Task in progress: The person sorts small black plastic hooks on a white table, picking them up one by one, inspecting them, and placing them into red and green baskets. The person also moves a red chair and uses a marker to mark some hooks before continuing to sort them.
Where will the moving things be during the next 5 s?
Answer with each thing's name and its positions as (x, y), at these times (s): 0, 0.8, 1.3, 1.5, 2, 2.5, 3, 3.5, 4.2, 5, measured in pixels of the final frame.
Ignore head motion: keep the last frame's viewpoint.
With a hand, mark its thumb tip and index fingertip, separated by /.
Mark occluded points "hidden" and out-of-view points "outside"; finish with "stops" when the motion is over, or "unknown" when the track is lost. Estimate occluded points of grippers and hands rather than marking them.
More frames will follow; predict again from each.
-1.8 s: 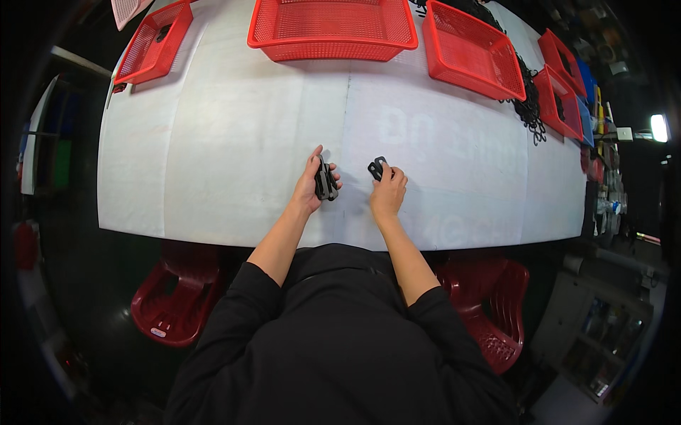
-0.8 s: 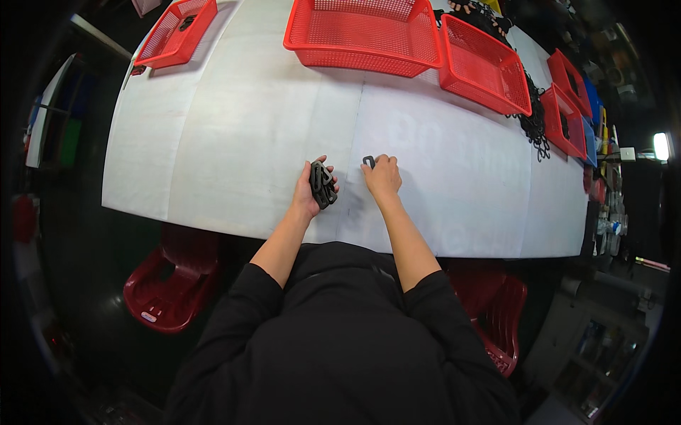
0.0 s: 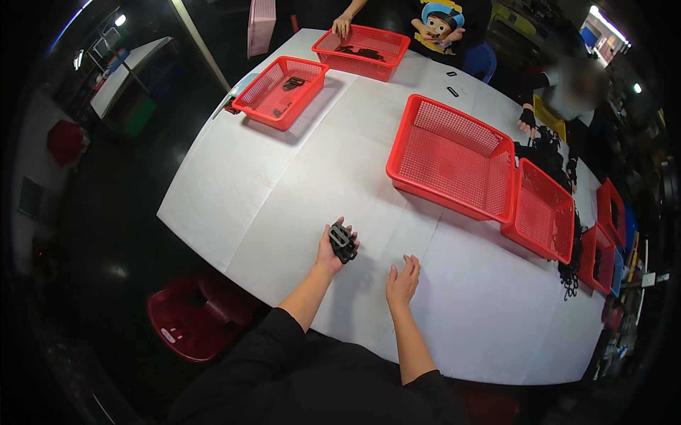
bunch of black plastic hooks: (342, 242) (370, 67) hidden hidden hidden hidden hidden hidden hidden hidden
large red plastic basket: (453, 158) (453, 158) (453, 158) (453, 158) (453, 158) (453, 158) (453, 158) (429, 154) outside hidden
left hand: (326, 224)/(341, 217) (352, 51)/(357, 59) (332, 172)/(334, 163) (363, 292)/(369, 287) (569, 341)/(572, 334) unknown
right hand: (392, 269)/(404, 258) (387, 278)/(401, 265) (387, 274)/(401, 262) (388, 272)/(400, 260) (517, 335)/(541, 286) unknown

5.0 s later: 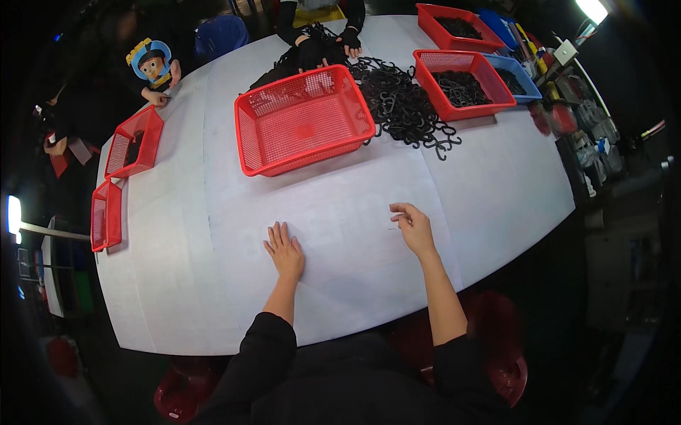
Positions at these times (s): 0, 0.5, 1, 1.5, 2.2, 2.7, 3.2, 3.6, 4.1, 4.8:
medium red plastic basket: (303, 120) (275, 124) (273, 132) stops
black C-shaped plastic hook: (441, 153) (441, 153) (428, 163) (403, 194) (390, 184) (383, 193) (323, 257) (303, 286) (307, 306) (315, 302)
right hand: (402, 218)/(393, 206) (356, 152)/(358, 150) (427, 175)/(433, 169) (415, 198)/(411, 196) (405, 190)/(401, 184) (397, 197)/(393, 193) (338, 260)/(336, 255) (319, 255)/(316, 249) (302, 237)/(294, 222) (270, 272)/(263, 227)

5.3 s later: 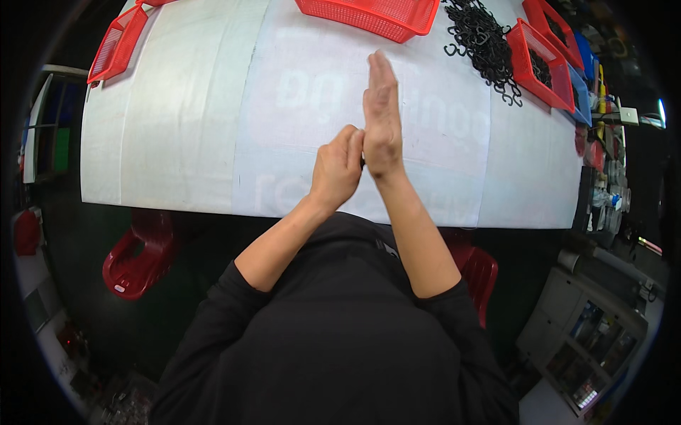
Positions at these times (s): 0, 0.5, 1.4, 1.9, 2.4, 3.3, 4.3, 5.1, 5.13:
black C-shaped plastic hook: (363, 160) (346, 151) (344, 156) (364, 141) (364, 146) (437, 112) stops
left hand: (360, 131)/(361, 149) (334, 131)/(339, 154) (327, 132)/(339, 159) (323, 133)/(335, 148) (335, 154)/(338, 145) (347, 135)/(352, 132) (289, 221)/(293, 220) (205, 335)/(208, 331) (201, 338)/(204, 335)
right hand: (395, 84)/(377, 54) (359, 135)/(345, 138) (362, 155)/(357, 135) (364, 148)/(362, 150) (367, 150)/(361, 142) (441, 134)/(439, 134) (355, 232)/(355, 229) (262, 289)/(263, 283) (256, 296)/(256, 290)

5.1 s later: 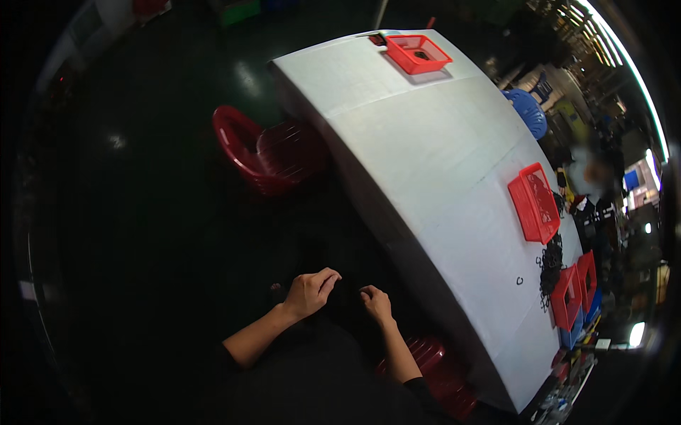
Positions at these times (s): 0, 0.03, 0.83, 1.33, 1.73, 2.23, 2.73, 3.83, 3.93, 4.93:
left hand: (334, 276)/(338, 277) (323, 275)/(327, 276) (94, 142)/(89, 139) (118, 62)/(115, 59) outside outside outside (492, 43)/(494, 44) (496, 49)/(496, 50) (578, 148)/(577, 149)
right hand: (365, 294)/(364, 291) (353, 294)/(353, 291) (119, 178)/(115, 174) (133, 71)/(133, 64) (201, 3)/outside outside outside (490, 19)/(489, 21) (498, 32)/(498, 34) (565, 134)/(564, 134)

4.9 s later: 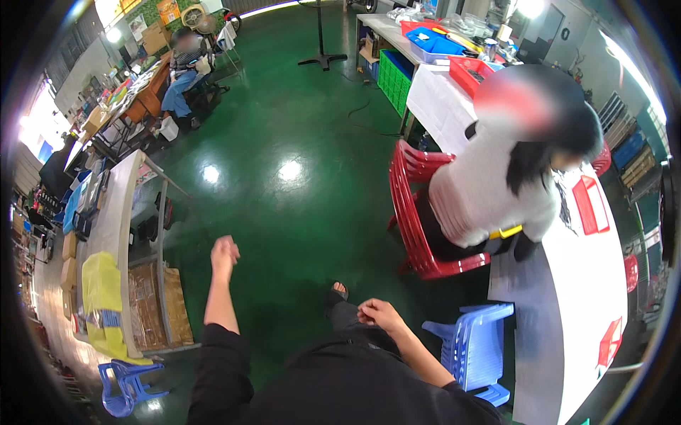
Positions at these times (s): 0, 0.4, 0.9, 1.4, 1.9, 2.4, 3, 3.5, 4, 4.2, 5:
white and black marker pen: hidden hidden hidden hidden (432, 52) (429, 34) (438, 29) (437, 28) (448, 33) (446, 32) (424, 26)
left hand: (225, 248)/(230, 248) (260, 299)/(258, 297) (302, 43)/(302, 46) (403, 42)/(405, 43) (429, 51)/(427, 52) (434, 32)/(434, 36) (434, 26)/(435, 32) (425, 24)/(421, 26) (428, 24)/(430, 28) (426, 25)/(427, 28) (415, 29)/(417, 32)
right hand: (361, 307)/(356, 309) (317, 138)/(316, 140) (362, 83)/(362, 85) (408, 48)/(409, 49) (418, 39)/(419, 41) (423, 33)/(422, 36) (434, 28)/(432, 29) (439, 29)/(436, 30) (453, 32)/(449, 33) (451, 31)/(446, 32) (428, 24)/(424, 28)

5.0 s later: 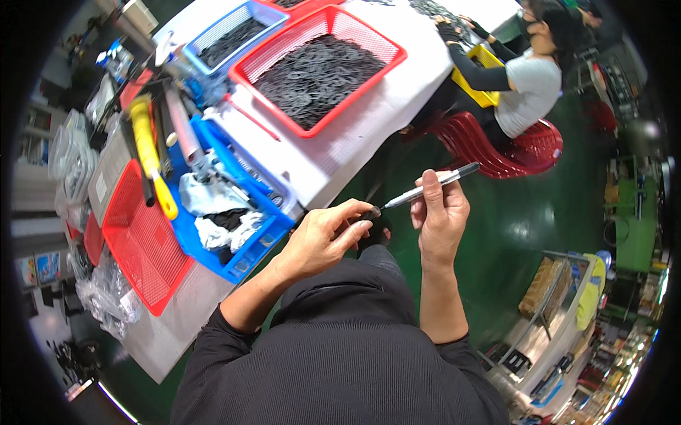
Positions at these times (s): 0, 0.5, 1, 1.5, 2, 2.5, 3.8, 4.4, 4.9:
white and black marker pen: (430, 186) (551, 257) (586, 243) (605, 218) (589, 137) hidden outside outside outside
black marker cap: (370, 214) (533, 257) (580, 234) (601, 214) hidden hidden hidden hidden hidden
left hand: (367, 227)/(373, 215) (535, 263)/(534, 258) (579, 237)/(579, 235) (600, 204)/(599, 204) (587, 129)/(585, 128) (580, 83)/(579, 82) outside outside outside
right hand: (431, 173)/(423, 185) (553, 251)/(547, 255) (587, 239)/(585, 240) (607, 218)/(605, 216) (587, 137)/(587, 139) (570, 126)/(572, 128) outside outside outside

